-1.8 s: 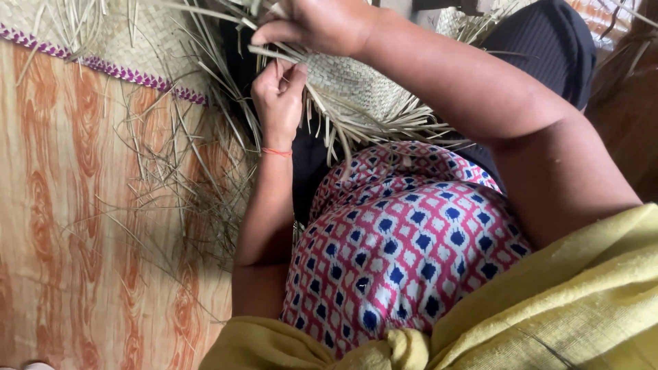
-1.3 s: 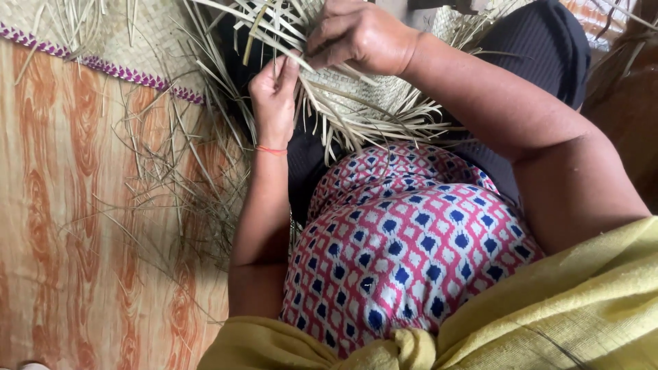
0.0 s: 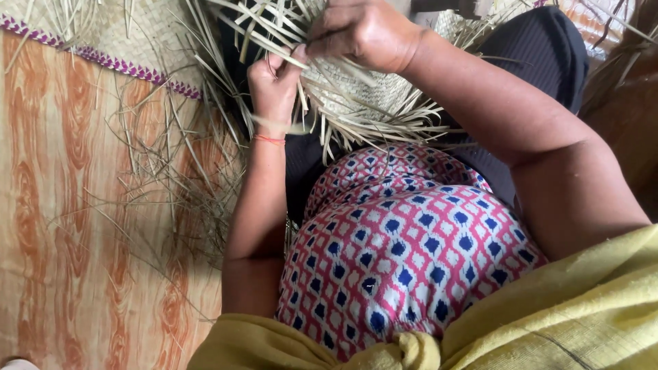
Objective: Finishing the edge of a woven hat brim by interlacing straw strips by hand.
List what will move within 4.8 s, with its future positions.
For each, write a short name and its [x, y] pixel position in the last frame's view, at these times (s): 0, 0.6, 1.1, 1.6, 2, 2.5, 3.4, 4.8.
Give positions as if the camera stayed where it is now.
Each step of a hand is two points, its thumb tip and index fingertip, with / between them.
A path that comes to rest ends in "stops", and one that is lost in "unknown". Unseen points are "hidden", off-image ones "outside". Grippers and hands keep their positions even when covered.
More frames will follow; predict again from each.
woven straw hat: [368, 76] [365, 83] [362, 71] [362, 70] [364, 70] [363, 76] [361, 65] [365, 64]
left hand: [303, 53]/[305, 51] [307, 55]/[305, 57] [309, 56]/[310, 52] [301, 51]/[305, 48] [299, 52]/[301, 49] [304, 46]/[305, 40] [311, 43]/[311, 47] [314, 37]/[314, 35]
right hand: [321, 53]/[312, 52] [312, 54]/[312, 45] [286, 32]/[290, 23] [313, 41]/[310, 36] [306, 40]/[317, 34] [321, 48]/[311, 44] [291, 15]/[302, 16] [306, 21]/[318, 17]

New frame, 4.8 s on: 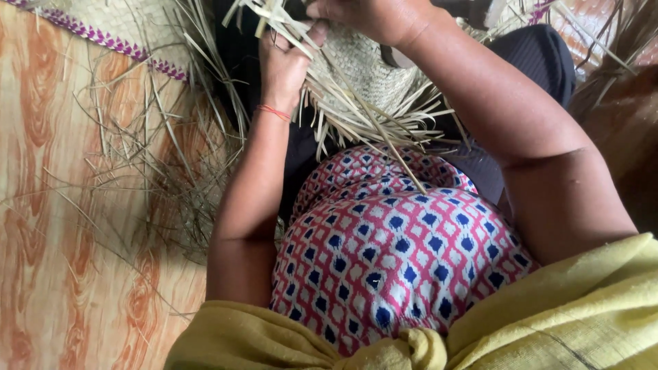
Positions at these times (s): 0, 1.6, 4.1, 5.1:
woven straw hat: [370, 62] [358, 22] [366, 3] [351, 4]
wooden disc with handle: [437, 10] [437, 10] outside outside
right hand: [315, 11]/[327, 8] [367, 157]/[355, 143] outside outside

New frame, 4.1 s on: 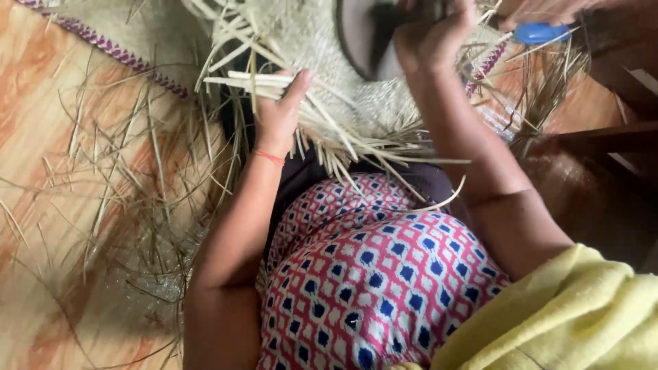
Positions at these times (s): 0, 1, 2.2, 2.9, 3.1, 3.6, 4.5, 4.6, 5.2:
woven straw hat: [334, 62] [322, 61] [324, 61] [315, 53] [314, 55] [318, 65] [317, 80] [318, 70] [315, 56]
left hand: [306, 78]/[302, 72] [293, 72]/[291, 70] [210, 22]/[221, 34] [256, 97]/[267, 110] [268, 83]/[285, 98] [276, 71]/[282, 79] [264, 66]/[277, 91] [263, 66]/[278, 93] [287, 73]/[282, 73]
right hand: outside [430, 15]/[424, 20] [322, 184]/[311, 167] [326, 94]/[320, 83] [314, 133]/[321, 97] [333, 105]/[329, 106] [332, 63]/[330, 76] [339, 89]/[337, 97] [322, 82]/[318, 84]

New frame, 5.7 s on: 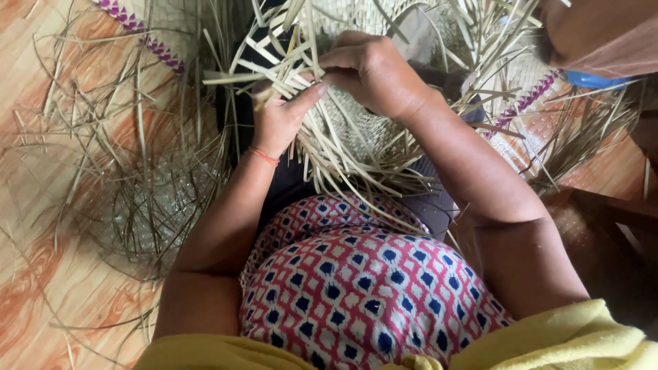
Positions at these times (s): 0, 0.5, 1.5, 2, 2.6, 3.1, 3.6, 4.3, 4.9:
woven straw hat: [368, 92] [366, 93] [362, 58] [378, 64] [379, 104] [381, 100] [364, 80] [358, 78] [361, 100]
left hand: [322, 88]/[315, 75] [309, 65]/[301, 82] [306, 66]/[304, 68] [330, 82]/[324, 71] [325, 83]/[320, 80] [307, 96]/[312, 104] [275, 100]/[283, 101] [310, 106]/[309, 94] [303, 90]/[303, 95]
right hand: [334, 78]/[323, 66] [334, 66]/[335, 64] [303, 120]/[299, 121] [343, 119]/[370, 93] [355, 74]/[349, 83] [360, 43]/[356, 63] [361, 113]/[366, 121] [354, 110]/[361, 114] [354, 96]/[342, 64]

